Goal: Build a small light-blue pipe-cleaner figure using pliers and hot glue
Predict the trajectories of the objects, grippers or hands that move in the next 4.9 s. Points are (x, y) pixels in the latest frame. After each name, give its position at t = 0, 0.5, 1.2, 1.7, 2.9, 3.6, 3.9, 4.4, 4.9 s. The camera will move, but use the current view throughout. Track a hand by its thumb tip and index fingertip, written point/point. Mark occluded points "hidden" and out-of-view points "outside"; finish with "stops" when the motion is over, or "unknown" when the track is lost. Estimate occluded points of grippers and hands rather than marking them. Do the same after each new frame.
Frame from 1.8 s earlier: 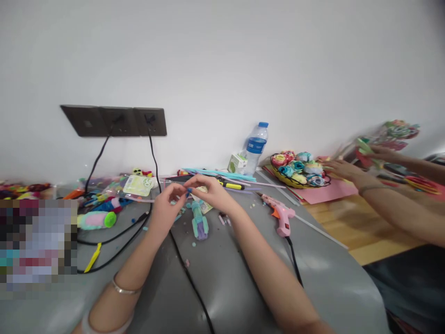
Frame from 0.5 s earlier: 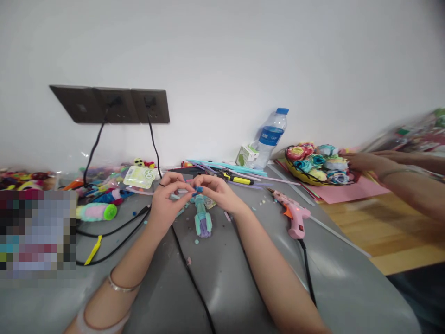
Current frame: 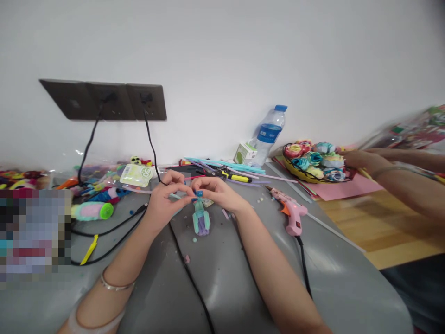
left hand: (194, 193)/(193, 196) (194, 191)/(194, 192) (215, 219)/(221, 221) (215, 217)/(223, 214) (218, 215)/(221, 220) (215, 213)/(219, 219) (213, 212)/(217, 218) (211, 209)/(212, 218) (215, 210)/(219, 214)
right hand: (194, 193)/(196, 195) (201, 180)/(197, 184) (237, 219)/(235, 218) (240, 218)/(236, 219) (228, 220)/(223, 220) (229, 219)/(224, 218) (226, 220)/(222, 221) (224, 220)/(216, 219) (234, 220)/(231, 221)

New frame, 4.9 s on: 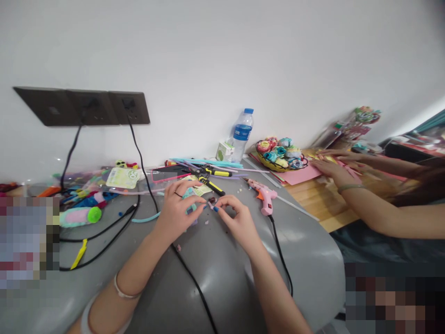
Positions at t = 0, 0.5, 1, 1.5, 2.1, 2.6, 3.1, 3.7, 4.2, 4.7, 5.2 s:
light-blue pipe-cleaner figure: (191, 206) (191, 206) (191, 206) (191, 206) (191, 206) (191, 206) (191, 206) (191, 206) (191, 207) (198, 201) (200, 204)
left hand: (200, 201)/(204, 203) (192, 194)/(197, 197) (193, 194)/(198, 197) (203, 203)/(206, 204) (198, 199)/(202, 203) (196, 196)/(200, 201) (201, 197)/(204, 196) (183, 195)/(178, 205) (192, 209)/(183, 214) (191, 212)/(189, 202) (193, 216)/(190, 212)
right hand: (218, 208)/(215, 209) (227, 206)/(221, 206) (218, 200)/(215, 202) (213, 202)/(211, 204) (211, 204)/(206, 204) (208, 207)/(203, 206) (214, 203)/(211, 205) (238, 201)/(235, 202) (259, 201)/(267, 212) (265, 200)/(270, 209) (263, 199)/(266, 204)

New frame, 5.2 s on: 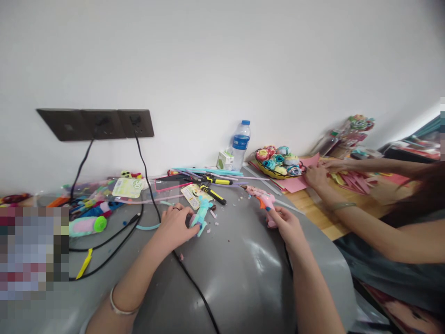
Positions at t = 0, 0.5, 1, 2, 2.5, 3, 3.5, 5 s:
light-blue pipe-cleaner figure: (202, 212) (201, 201) (201, 194) (201, 194) (199, 192) (201, 192) (202, 191) (201, 188)
pink hot glue gun: (267, 203) (257, 206) (241, 213) (239, 212) (241, 209) stops
left hand: (195, 225)/(192, 221) (194, 214)/(192, 207) (195, 206)/(192, 200) (195, 206)/(193, 200) (193, 205)/(193, 201) (196, 205)/(196, 201) (196, 204)/(196, 199) (195, 202)/(195, 196)
right hand: (264, 207)/(267, 212) (251, 213)/(244, 214) (234, 222)/(224, 231) (228, 221)/(228, 241) (235, 220)/(226, 229) (233, 219)/(228, 235) (234, 220)/(230, 239) (232, 220)/(232, 241)

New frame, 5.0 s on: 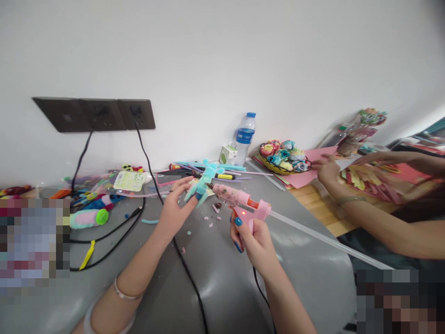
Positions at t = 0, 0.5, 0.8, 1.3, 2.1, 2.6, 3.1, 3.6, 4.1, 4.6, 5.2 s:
light-blue pipe-cleaner figure: (203, 182) (201, 182) (202, 182) (202, 182) (197, 177) (191, 172) (202, 180) (214, 189) (217, 190) (225, 189) (218, 191)
pink hot glue gun: (243, 203) (247, 203) (246, 202) (246, 202) (278, 200) (277, 202) (281, 205) stops
left hand: (197, 196)/(197, 190) (196, 196)/(196, 190) (197, 195)/(197, 190) (198, 196)/(197, 190) (192, 189)/(192, 182) (188, 185)/(188, 182) (197, 192)/(198, 186) (210, 202)/(207, 197) (209, 203)/(210, 195) (206, 199)/(208, 193) (208, 208)/(210, 206)
right hand: (234, 215)/(234, 236) (237, 215)/(232, 225) (237, 215)/(232, 227) (237, 215)/(232, 229) (278, 201)/(260, 208) (268, 199)/(280, 217) (255, 190)/(248, 187) (222, 182)/(219, 183) (226, 184)/(226, 187) (237, 176)/(240, 187) (222, 179)/(221, 184)

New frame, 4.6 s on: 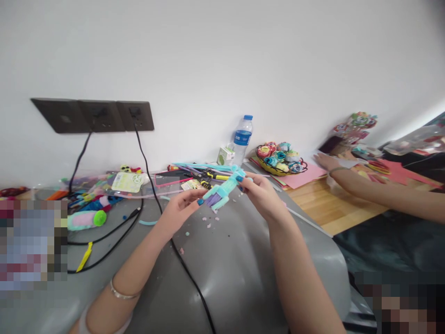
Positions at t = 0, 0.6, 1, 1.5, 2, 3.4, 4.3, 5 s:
light-blue pipe-cleaner figure: (224, 190) (216, 192) (204, 183) (202, 184) (206, 184) (200, 180) (209, 183) (209, 184)
left hand: (205, 200)/(207, 193) (207, 209)/(209, 206) (203, 200)/(203, 197) (202, 203)/(200, 197) (200, 200)/(190, 189) (198, 197)/(187, 187) (205, 202)/(193, 189) (203, 203)/(192, 189)
right hand: (235, 177)/(238, 188) (221, 180)/(220, 184) (222, 214)/(221, 216) (222, 218)/(218, 219) (224, 211)/(221, 213) (222, 213)/(218, 213) (221, 184)/(218, 185) (221, 184)/(218, 186)

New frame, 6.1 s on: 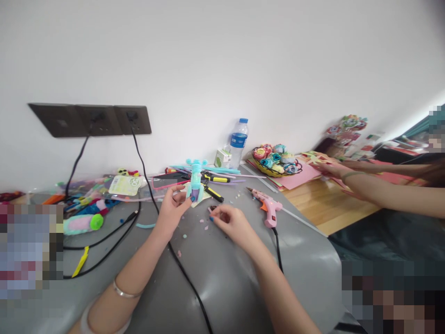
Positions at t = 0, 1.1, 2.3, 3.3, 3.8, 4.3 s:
light-blue pipe-cleaner figure: (195, 180) (196, 180) (216, 182) stops
left hand: (196, 197)/(184, 190) (197, 197)/(187, 190) (196, 218)/(199, 218) (203, 226)/(205, 230) (203, 226)/(207, 229) (196, 204)/(196, 201)
right hand: (215, 217)/(211, 218) (207, 210)/(203, 204) (214, 199)/(214, 197) stops

